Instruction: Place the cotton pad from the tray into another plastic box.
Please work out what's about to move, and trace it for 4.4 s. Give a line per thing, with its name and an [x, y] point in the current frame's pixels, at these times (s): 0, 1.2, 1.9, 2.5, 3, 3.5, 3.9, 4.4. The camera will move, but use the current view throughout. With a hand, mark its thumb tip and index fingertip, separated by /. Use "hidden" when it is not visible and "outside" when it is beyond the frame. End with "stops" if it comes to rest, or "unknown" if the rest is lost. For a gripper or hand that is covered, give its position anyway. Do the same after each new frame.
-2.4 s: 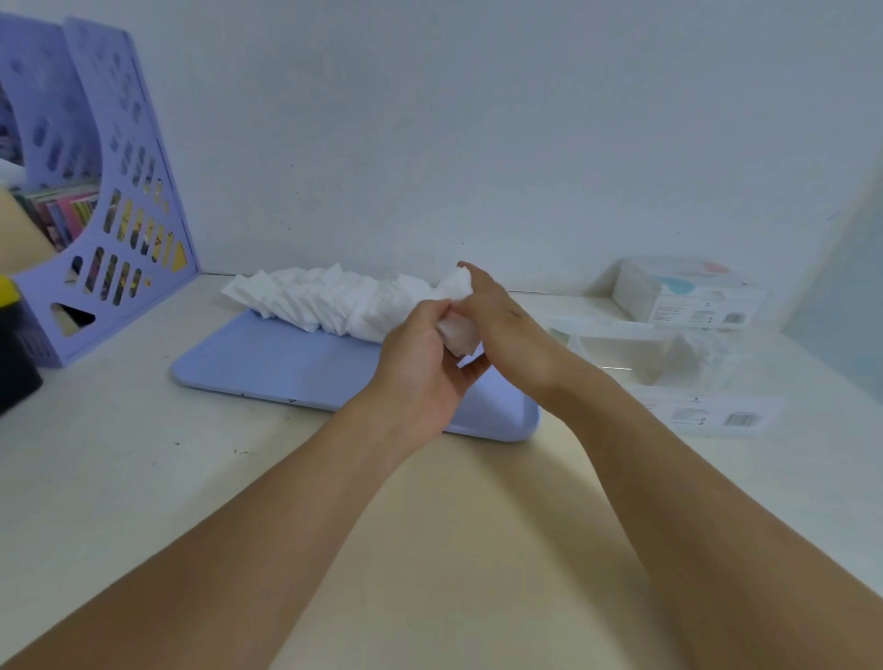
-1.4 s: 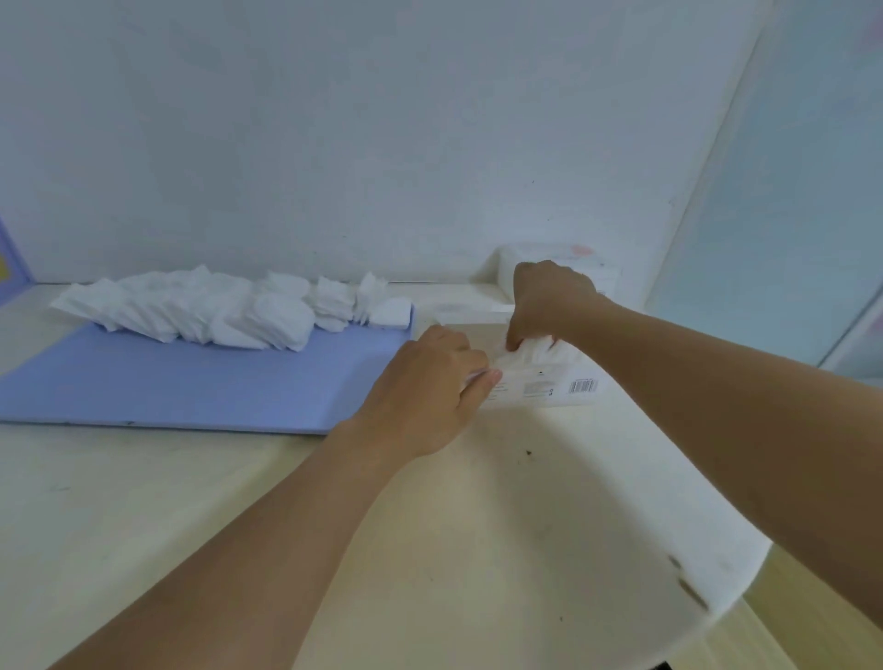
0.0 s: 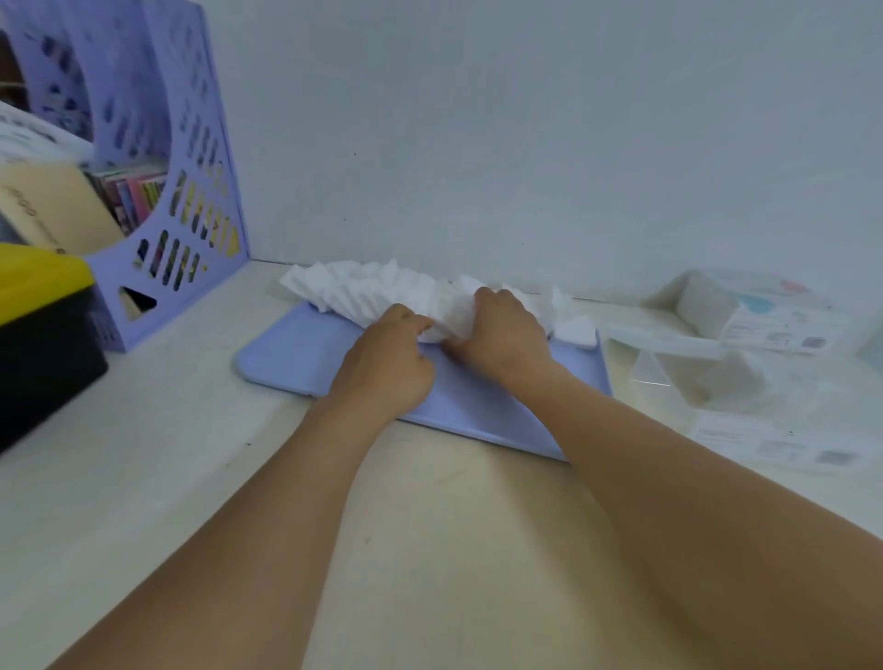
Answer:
thick stack of white cotton pads: [448, 312] [468, 306] [533, 353] [553, 350] [553, 353] [558, 344] stops
left hand: [413, 353]/[428, 316] [440, 347]/[450, 304] [567, 324]/[570, 333] [563, 314]/[586, 338] [542, 297]/[584, 341] [534, 316]/[568, 338] [544, 306]/[577, 334] [560, 316]/[588, 329]
right hand: [442, 340]/[474, 314] [473, 320]/[493, 317] [542, 426]/[539, 297] [536, 397]/[542, 297] [540, 403]/[540, 304] [558, 386]/[564, 289] stops

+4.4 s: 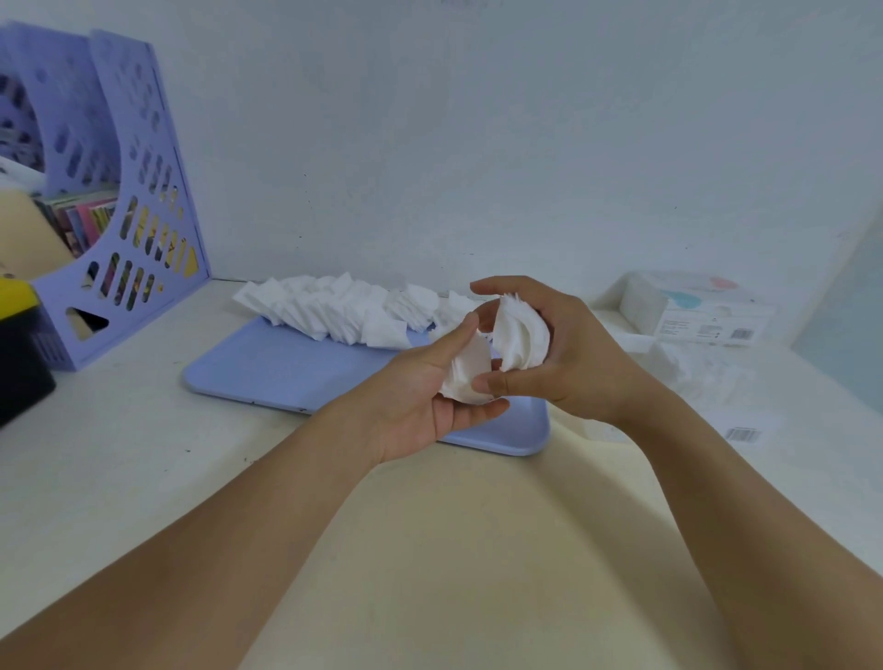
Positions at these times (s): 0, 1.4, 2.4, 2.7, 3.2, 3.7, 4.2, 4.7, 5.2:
thick stack of white cotton pads: [495, 347] [480, 354] [481, 356] [474, 361] [481, 355] [476, 357] [471, 355] [491, 338] [492, 344]
left hand: [478, 315]/[510, 327] [480, 365]/[501, 332] [490, 357]/[505, 341] [485, 359]/[505, 332] [473, 373]/[492, 343] [486, 362]/[502, 342] [478, 357]/[501, 332] [473, 336]/[480, 333] [481, 354]/[499, 343]
right hand: [479, 383]/[479, 291] [509, 345]/[473, 298] [494, 371]/[475, 308] [495, 355]/[476, 290] [527, 316]/[496, 291] [493, 316]/[470, 337] [494, 336]/[477, 322] [536, 310]/[523, 266] [525, 318]/[505, 281]

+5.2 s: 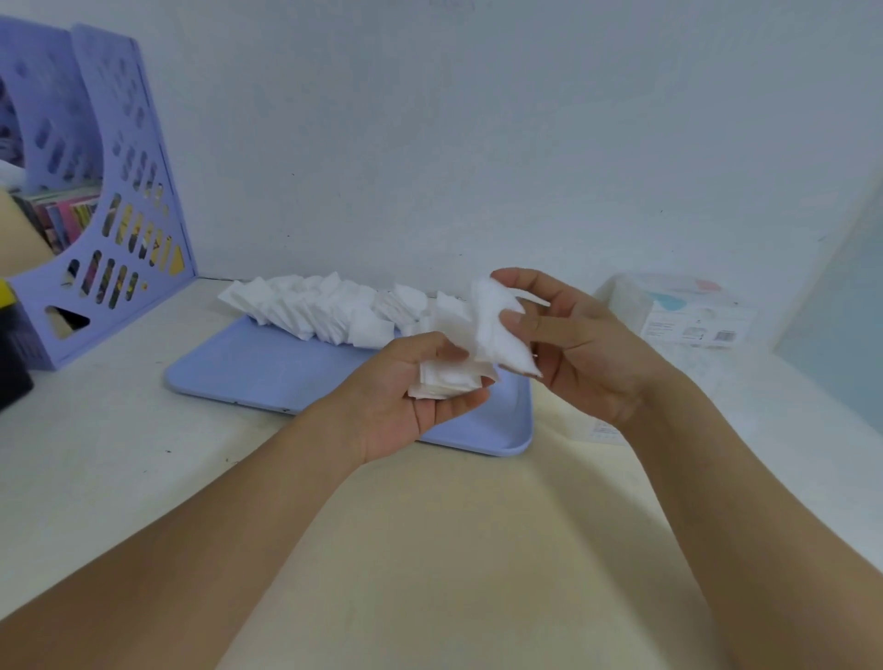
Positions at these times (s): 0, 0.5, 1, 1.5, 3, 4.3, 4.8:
left hand: [465, 355]/[484, 344] [453, 347]/[477, 329] [464, 349]/[480, 333] [459, 359]/[480, 336] [462, 309]/[476, 316] [454, 323]/[470, 330] [449, 297]/[494, 328]
right hand: [508, 319]/[489, 282] [496, 324]/[486, 289] [516, 305]/[492, 284] [478, 343]/[467, 328] [482, 337]/[458, 325] [504, 318]/[481, 318] [466, 328]/[468, 334]

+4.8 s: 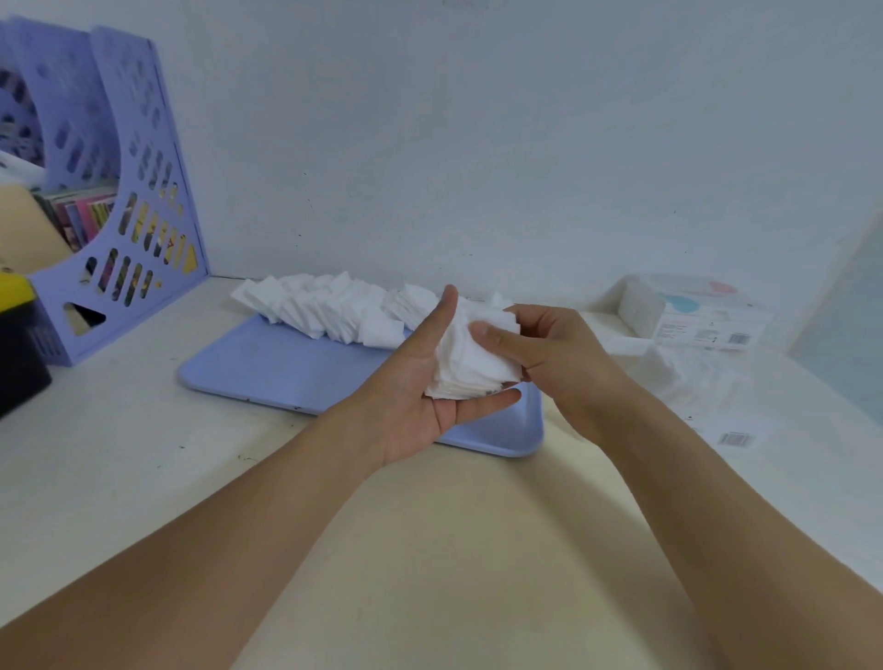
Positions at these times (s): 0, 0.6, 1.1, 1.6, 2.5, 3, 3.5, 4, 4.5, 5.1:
thick stack of white cotton pads: [473, 354] [468, 349] [463, 347] [464, 341] [473, 367] [509, 343] [620, 373] [622, 389] [623, 370] [623, 370]
left hand: [461, 296]/[505, 328] [451, 294]/[492, 322] [448, 302]/[484, 324] [446, 306]/[481, 321] [481, 380]/[515, 355] [500, 340]/[484, 308] [577, 434]/[600, 370] [576, 438]/[605, 383] [579, 438]/[598, 378] [368, 300]/[364, 266]
right hand: [477, 328]/[479, 334] [480, 321]/[461, 333] [484, 331]/[495, 336] [498, 312]/[492, 320] [476, 338]/[447, 314] [502, 333]/[505, 345] [606, 359]/[644, 358] [613, 376]/[648, 354] [586, 364]/[587, 358] [453, 346]/[436, 337]

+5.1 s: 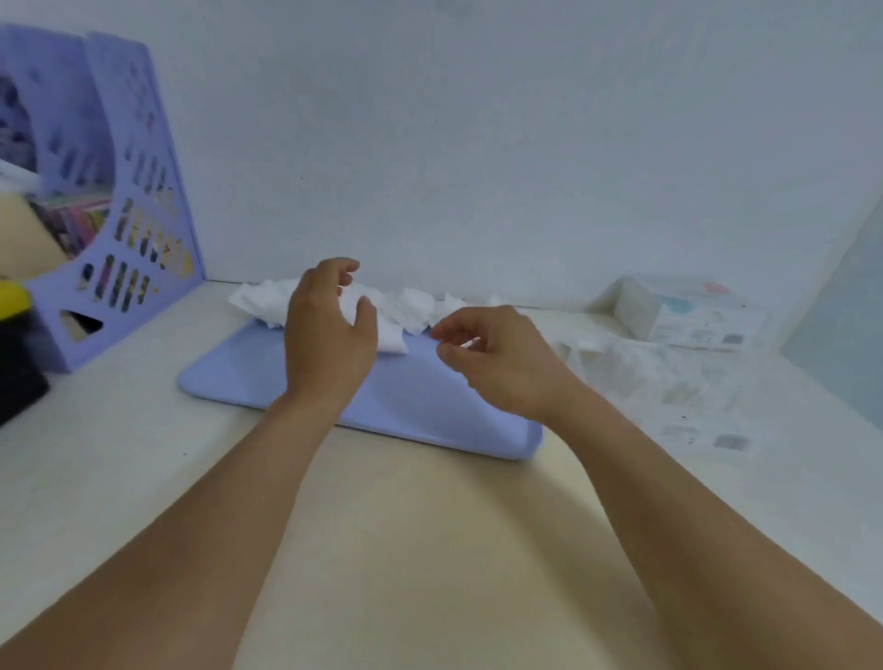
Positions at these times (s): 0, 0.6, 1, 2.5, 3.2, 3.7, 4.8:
loose stack of white cotton pads: [333, 310] [328, 306] [323, 310] [449, 343] [454, 339] [453, 341] [441, 331]
left hand: [364, 303]/[359, 270] [280, 335]/[286, 303] [307, 339]/[302, 315] [429, 309]/[463, 336] [429, 305]/[460, 325] [432, 306]/[468, 330] [422, 305]/[441, 297]
right hand: [449, 349]/[432, 340] [322, 326]/[352, 323] [337, 326]/[357, 321] [462, 350]/[472, 354] [485, 336]/[480, 339] [470, 344]/[478, 351] [459, 353]/[456, 299]

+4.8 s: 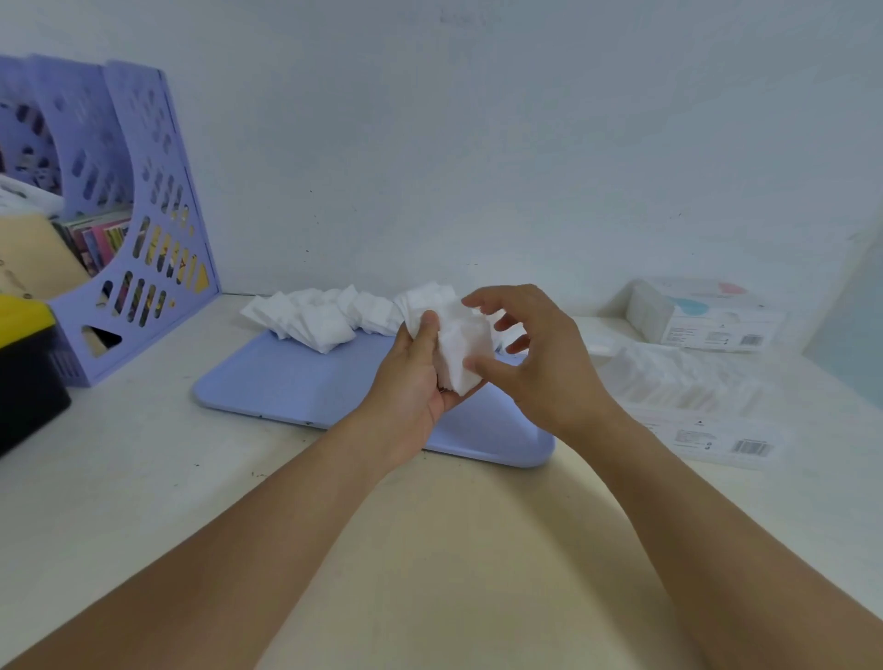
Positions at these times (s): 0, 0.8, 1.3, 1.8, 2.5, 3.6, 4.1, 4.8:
loose stack of white cotton pads: [453, 340] [462, 346] [465, 343] [475, 348] [472, 352] [490, 360] [488, 361] [478, 355]
left hand: [433, 314]/[452, 306] [445, 319]/[454, 306] [444, 319]/[461, 310] [450, 321]/[465, 314] [445, 318]/[466, 310] [455, 321]/[474, 319] [463, 326]/[484, 324] [458, 333]/[476, 325]
right hand: [470, 362]/[466, 308] [480, 371]/[487, 353] [489, 363]/[497, 349] [508, 363]/[511, 350] [490, 374]/[482, 324] [509, 374]/[525, 362] [501, 369]/[473, 356] [483, 366]/[486, 338]

